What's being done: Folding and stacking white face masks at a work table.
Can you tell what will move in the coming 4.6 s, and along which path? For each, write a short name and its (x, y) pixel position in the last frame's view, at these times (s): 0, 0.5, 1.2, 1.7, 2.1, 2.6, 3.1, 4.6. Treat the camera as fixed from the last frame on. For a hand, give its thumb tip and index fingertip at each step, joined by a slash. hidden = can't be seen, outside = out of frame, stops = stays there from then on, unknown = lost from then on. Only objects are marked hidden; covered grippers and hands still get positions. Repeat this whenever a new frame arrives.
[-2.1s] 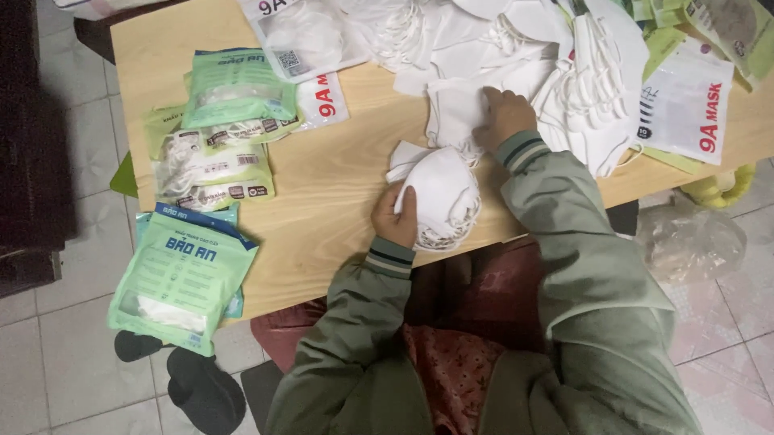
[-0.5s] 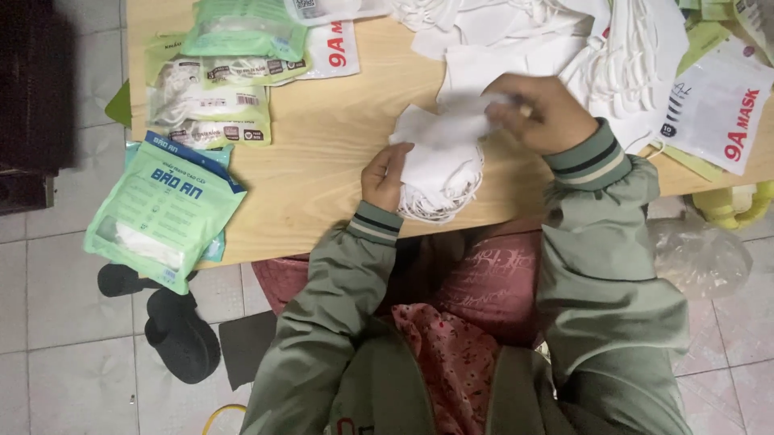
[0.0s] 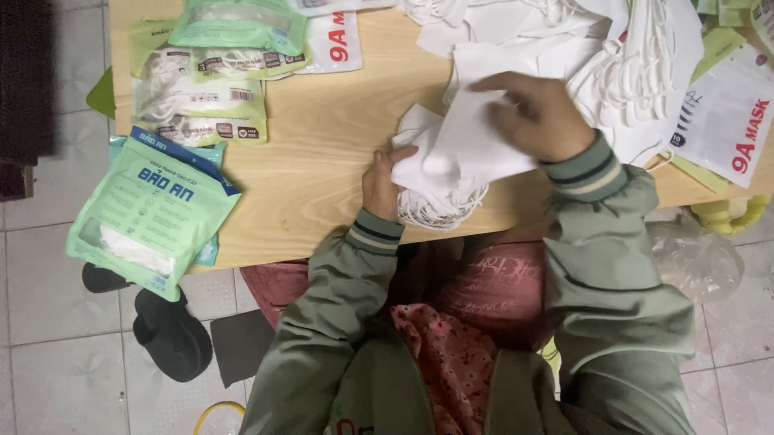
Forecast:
thick stack of white masks: (435, 179) (440, 168) (436, 196) (447, 172) (447, 169) (467, 143) (462, 151) (465, 138)
white face mask: (474, 135) (498, 103) (446, 174) (450, 161) (450, 158) (474, 132) (464, 138) hidden
white face mask: (486, 63) (486, 63) (486, 63) (487, 79) (486, 77) (499, 65) (517, 86) (469, 123)
left hand: (373, 153)/(414, 149) (378, 153)/(416, 151) (384, 156)/(413, 149) (411, 161)/(405, 141) (412, 158)/(415, 147) (440, 125)/(445, 117) (436, 108)/(442, 103) (429, 113)/(432, 98)
right hand: (496, 107)/(474, 89) (498, 114)/(502, 101) (437, 142)/(435, 131) (488, 84)/(503, 48) (495, 88)/(504, 59) (514, 78)/(525, 57) (538, 70)/(544, 57) (529, 79)/(531, 71)

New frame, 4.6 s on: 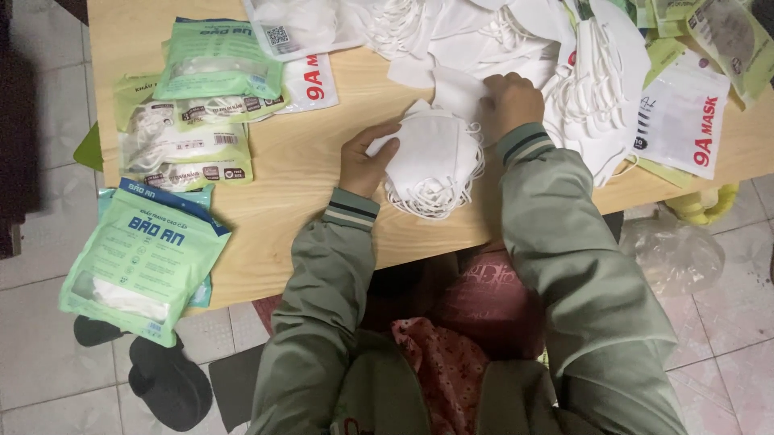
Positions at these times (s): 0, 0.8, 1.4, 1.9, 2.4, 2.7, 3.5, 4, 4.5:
thick stack of white masks: (433, 161) (429, 180) (426, 165) (422, 164) (423, 175) (423, 176) (448, 120) (505, 123) (526, 123)
white face mask: (462, 92) (440, 120) (427, 142) (415, 147) hidden hidden hidden hidden hidden
white face mask: hidden hidden hidden (456, 83) (411, 140) (380, 126) (337, 122) (393, 134) (377, 142)
left hand: (397, 140)/(397, 126) (387, 132)/(393, 125) (378, 122)/(388, 120) (376, 124)/(387, 117) (384, 130)/(382, 114) (350, 118)/(347, 106) (305, 112)/(312, 103) (376, 123)/(373, 110) (351, 130)/(356, 125)
right hand: (489, 100)/(489, 93) (467, 95)/(467, 80) (456, 126)/(444, 101) (493, 79)/(495, 55) (429, 123)/(422, 103) (416, 137)/(422, 112) (439, 164)/(418, 110) (445, 101)/(459, 80) (447, 89)/(442, 87)

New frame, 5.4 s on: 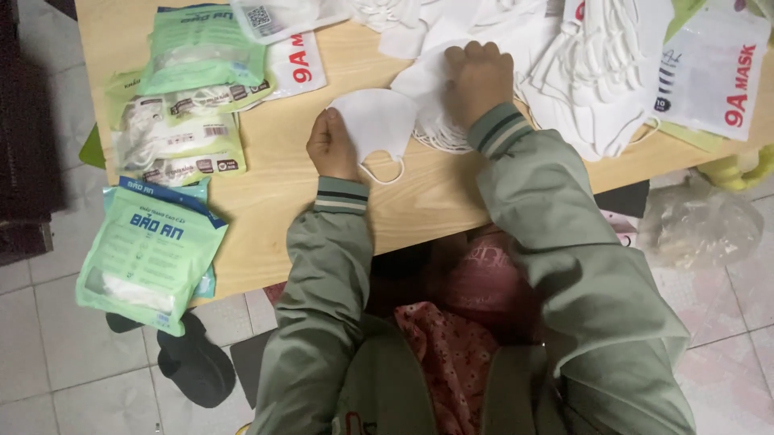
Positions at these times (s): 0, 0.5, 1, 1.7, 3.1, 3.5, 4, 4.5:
white face mask: (443, 82) (446, 80) (427, 69) (387, 130) (352, 118) (356, 117) (362, 119) (364, 119)
left hand: (329, 112)/(345, 114) (326, 113)/(337, 107) (321, 110)/(328, 103) (345, 113)/(353, 107) (312, 115)/(272, 90) (319, 116)/(317, 98) (325, 114)/(324, 99) (332, 114)/(326, 96)
right hand: (462, 83)/(458, 70) (472, 85)/(471, 43) (445, 83)/(469, 75) (403, 140)/(408, 125) (435, 93)/(453, 47) (460, 58)/(461, 46) (448, 82)/(466, 59) (466, 48)/(468, 43)

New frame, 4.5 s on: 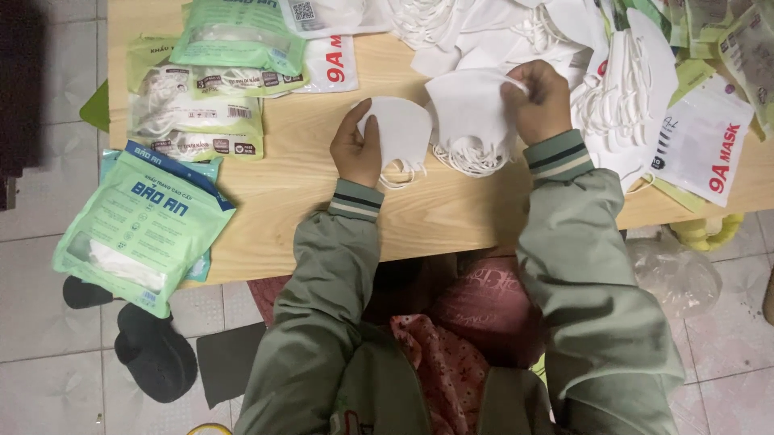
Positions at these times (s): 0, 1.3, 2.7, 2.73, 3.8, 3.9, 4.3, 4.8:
white face mask: (469, 104) (401, 123) hidden hidden hidden hidden hidden hidden
white face mask: hidden (468, 110) (415, 136) (414, 135) (399, 126) stops
white face mask: hidden hidden hidden hidden (466, 104) (466, 104) (469, 107) (473, 117)
right hand: (508, 83)/(511, 79) (475, 116)/(496, 87) (458, 97)/(462, 97) (462, 99)/(469, 92) (484, 112)/(488, 81) (485, 112)/(489, 88) (499, 115)/(498, 107) (482, 125)/(498, 97)

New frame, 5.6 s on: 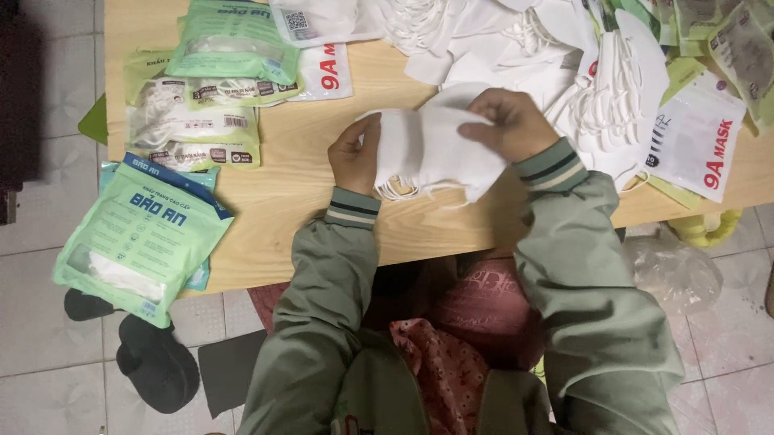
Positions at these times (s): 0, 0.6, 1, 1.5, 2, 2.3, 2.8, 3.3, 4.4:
white face mask: (457, 152) (413, 149) (399, 140) (401, 140) hidden hidden hidden hidden hidden
white face mask: hidden hidden (464, 113) (471, 84) (410, 139) (404, 142) (407, 142) (397, 136) hidden
white face mask: hidden hidden hidden hidden hidden hidden (471, 109) (485, 105) (414, 149)
left hand: (376, 125)/(377, 116) (375, 125)/(375, 117) (358, 124)/(353, 107) (359, 127)/(365, 112) (371, 122)/(365, 112) (369, 127)/(361, 108) (374, 124)/(377, 111) (363, 120)/(364, 107) (396, 135)/(390, 126)
right hand: (462, 130)/(466, 119) (443, 106)/(446, 95) (456, 124)/(481, 73) (503, 71)/(512, 73) (433, 115)/(439, 109) (431, 119)/(437, 110) (481, 118)/(501, 96) (518, 80)/(525, 78) (512, 309)/(527, 286)

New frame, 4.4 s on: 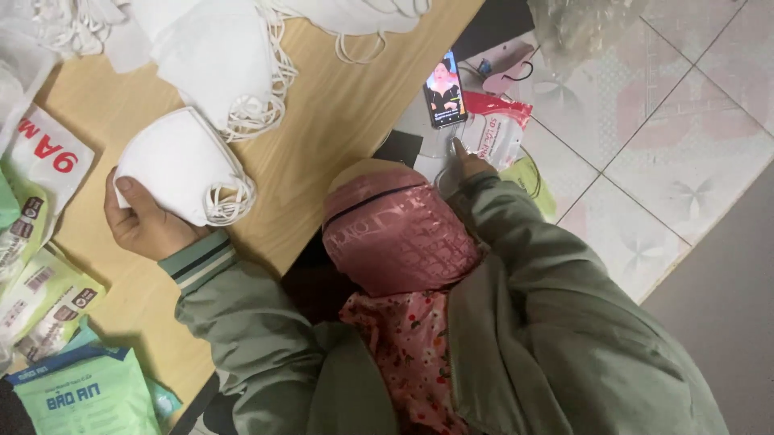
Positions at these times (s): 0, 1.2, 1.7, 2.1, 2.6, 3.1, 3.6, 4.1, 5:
right hand: (452, 171)/(452, 137) (446, 152)/(455, 154) (449, 138)/(456, 147) (451, 128)/(457, 141) (451, 150)/(455, 114) (447, 124)/(443, 92) (400, 118)/(378, 104) (447, 128)/(448, 127) (421, 110)/(432, 96)

